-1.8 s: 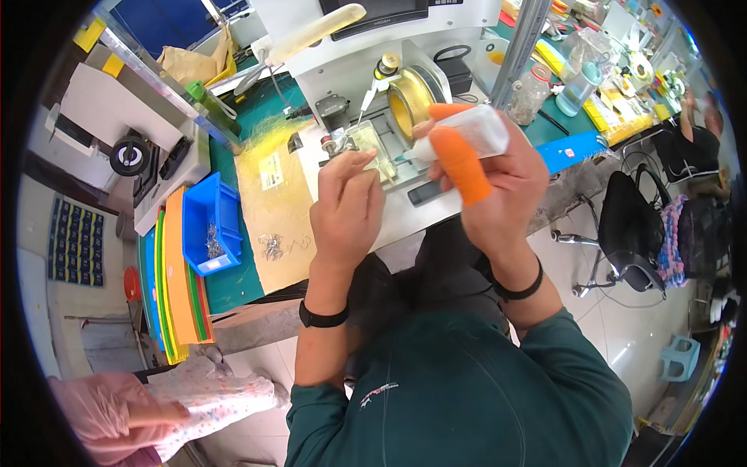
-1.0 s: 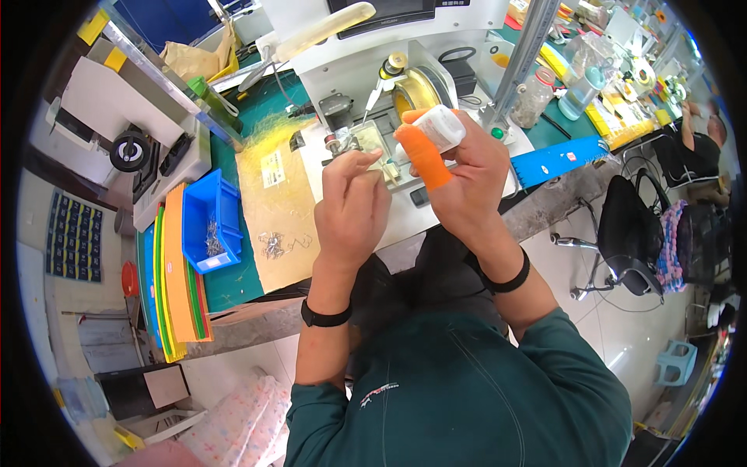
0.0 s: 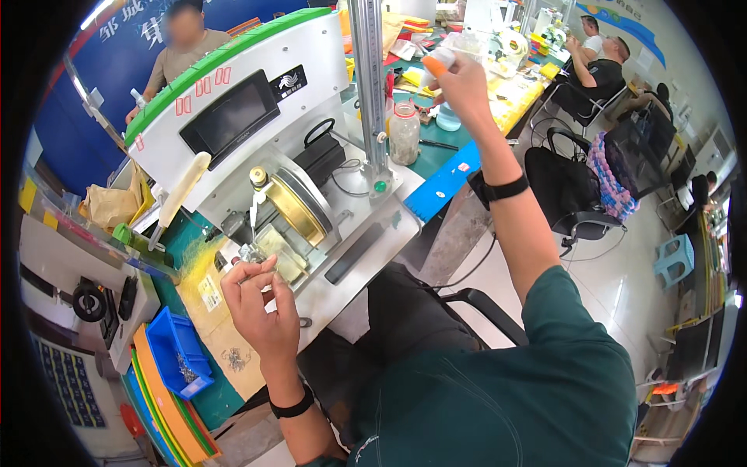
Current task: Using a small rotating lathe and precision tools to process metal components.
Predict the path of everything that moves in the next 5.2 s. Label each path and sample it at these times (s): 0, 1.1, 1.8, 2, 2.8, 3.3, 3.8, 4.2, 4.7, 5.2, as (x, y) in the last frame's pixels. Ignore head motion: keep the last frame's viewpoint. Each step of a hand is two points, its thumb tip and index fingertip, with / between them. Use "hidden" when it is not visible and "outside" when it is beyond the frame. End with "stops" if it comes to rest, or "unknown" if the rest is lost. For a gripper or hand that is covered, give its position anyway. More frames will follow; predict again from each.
small white glue bottle: (440, 61) (400, 98) stops
dark grey bar-shaped tool: (355, 253) (355, 248) (295, 209) (280, 220) (275, 249) (268, 267) (339, 271) (350, 268) stops
small metal fish hook: hidden hidden hidden (281, 266) (280, 266) hidden hidden hidden hidden (296, 227)
left hand: (275, 279)/(275, 278) (271, 277)/(273, 276) (281, 278)/(276, 274) (282, 277)/(277, 274) (283, 277)/(277, 275) (287, 278)/(277, 268) (275, 262)/(270, 259) (275, 230)/(275, 225) (281, 228)/(275, 218) (279, 236)/(296, 234)
right hand: (424, 61)/(432, 64) (364, 260)/(355, 243) (294, 236)/(289, 187) (280, 242)/(278, 204) (286, 267)/(273, 229) (285, 278)/(269, 245) (366, 267)/(341, 252) (331, 186)/(324, 182) (325, 190)/(320, 189) (321, 225)/(315, 220)

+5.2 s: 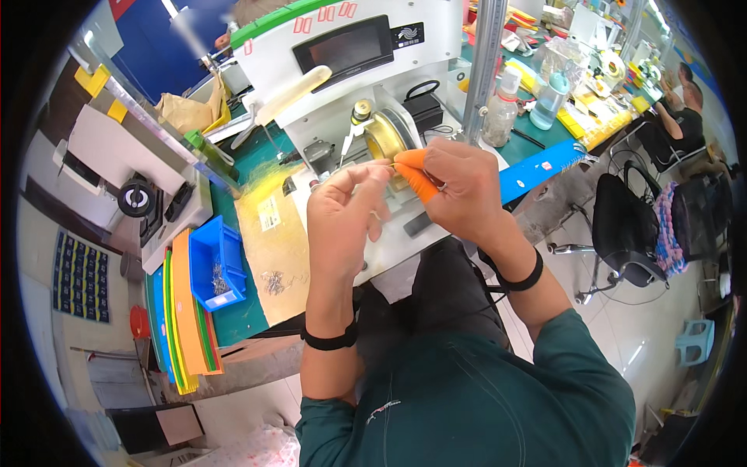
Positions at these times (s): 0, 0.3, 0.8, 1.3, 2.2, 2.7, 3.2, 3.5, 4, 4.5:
small metal fish hook: (392, 165) (379, 171) hidden hidden hidden hidden (498, 179) (494, 184) (507, 188) (538, 194)
left hand: (373, 168)/(388, 172) (372, 178)/(369, 171) (353, 177)/(354, 179) (390, 178)/(386, 178) (358, 191)/(354, 188) (402, 213)/(395, 209) (482, 185)/(476, 183) (486, 190)/(481, 185) (497, 193)/(496, 185) (534, 196)/(537, 188)
right hand: (416, 170)/(413, 164) (401, 179)/(404, 173) (455, 149)/(457, 122) (540, 78)/(526, 54) outside unknown

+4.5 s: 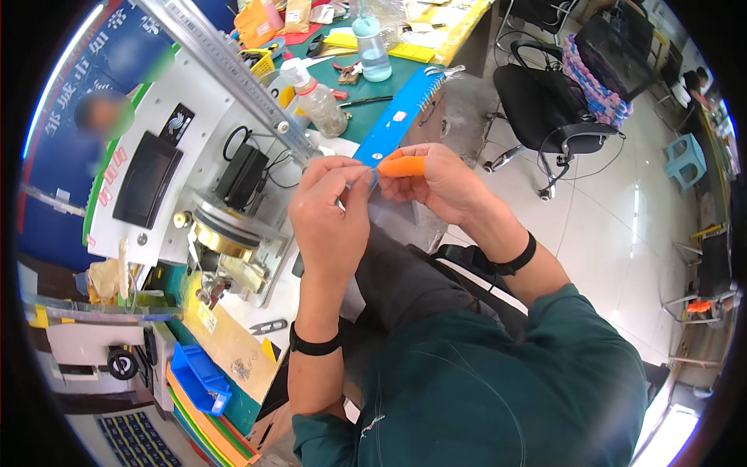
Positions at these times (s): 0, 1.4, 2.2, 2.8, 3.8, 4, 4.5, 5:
small metal fish hook: (376, 170) (415, 117) hidden hidden hidden hidden hidden hidden
small metal fish hook: hidden hidden hidden hidden (220, 341) (215, 338) (206, 316) (212, 275)
left hand: (368, 178)/(365, 168) (405, 133)/(409, 111) (217, 377)/(217, 380) (245, 367)/(241, 366) (219, 350)/(216, 350) (212, 345)/(209, 348) (198, 329)/(195, 333) (214, 274)/(202, 269)
right hand: (388, 161)/(383, 173) (420, 119)/(418, 120) (304, 309)/(309, 306) (255, 336)/(249, 335) (239, 337)/(230, 330) (224, 336)/(221, 328) (214, 319)/(217, 315) (219, 276)/(221, 271)

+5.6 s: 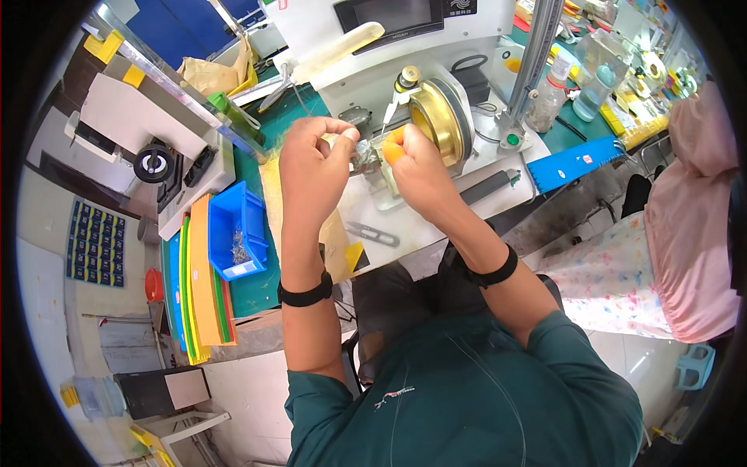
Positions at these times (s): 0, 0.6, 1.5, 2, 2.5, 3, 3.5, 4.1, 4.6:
left hand: (352, 136)/(344, 134) (366, 145)/(361, 143) (363, 148)/(359, 148) (328, 155)/(338, 168) (343, 168)/(357, 189) (348, 166)/(363, 188) (353, 163)/(362, 176) (368, 225)/(389, 240) outside
right hand: (386, 148)/(388, 150) (386, 143)/(385, 145) (381, 152)/(378, 150) (382, 145)/(381, 145) (376, 146)/(377, 148) (391, 159)/(391, 153) (387, 170)/(387, 161) (491, 237)/(487, 225) (566, 440)/(527, 380)

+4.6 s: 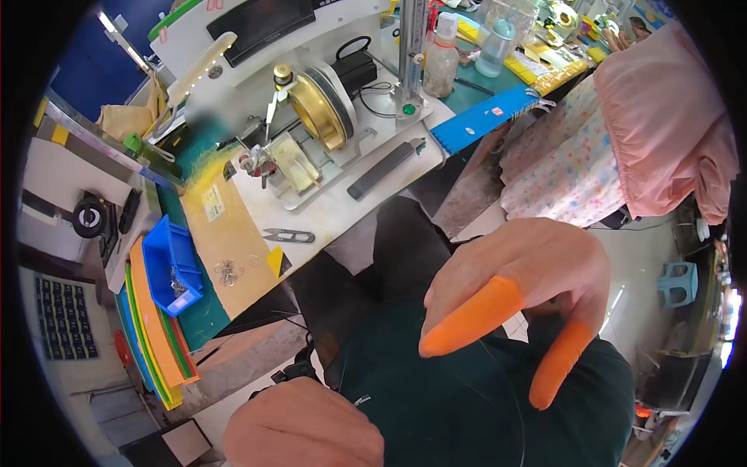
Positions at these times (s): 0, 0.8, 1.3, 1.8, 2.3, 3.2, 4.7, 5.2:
left hand: outside (173, 79)/(191, 99) (161, 74)/(179, 94) (142, 83)/(158, 106) (139, 90)/(157, 116) (163, 120)/(180, 150) (128, 139)/(146, 153) (141, 128)/(161, 136)
right hand: (536, 402)/(447, 343) (339, 111)/(344, 74) (290, 133)/(289, 100) (308, 123)/(312, 101) (294, 142)/(287, 126) (417, 65)/(413, 56) (490, 88)/(479, 84) (471, 98)/(465, 89)

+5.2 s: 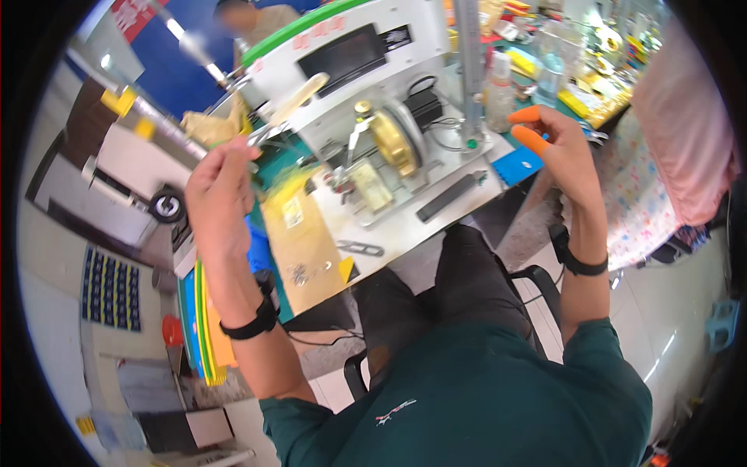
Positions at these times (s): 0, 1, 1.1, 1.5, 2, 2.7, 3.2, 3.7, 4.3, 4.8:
thin fishing line: hidden (278, 153) (281, 153) (285, 160) (292, 167) hidden hidden hidden hidden hidden
left hand: (237, 141)/(253, 149) (252, 143)/(265, 161) (254, 146)/(264, 162) (256, 152)/(267, 167) (261, 154)/(271, 167) (241, 175)/(250, 192) (360, 220)/(360, 247) (295, 376)/(333, 332) (346, 185)/(355, 198) (378, 131)/(384, 157)
right hand: (512, 130)/(507, 123) (371, 155)/(367, 146) (374, 151)/(368, 143) (379, 160)/(373, 160) (399, 161)/(389, 167) (640, 165)/(637, 164) (519, 215)/(500, 233) (606, 189)/(575, 209) (504, 115)/(504, 115) (391, 160)/(389, 138)

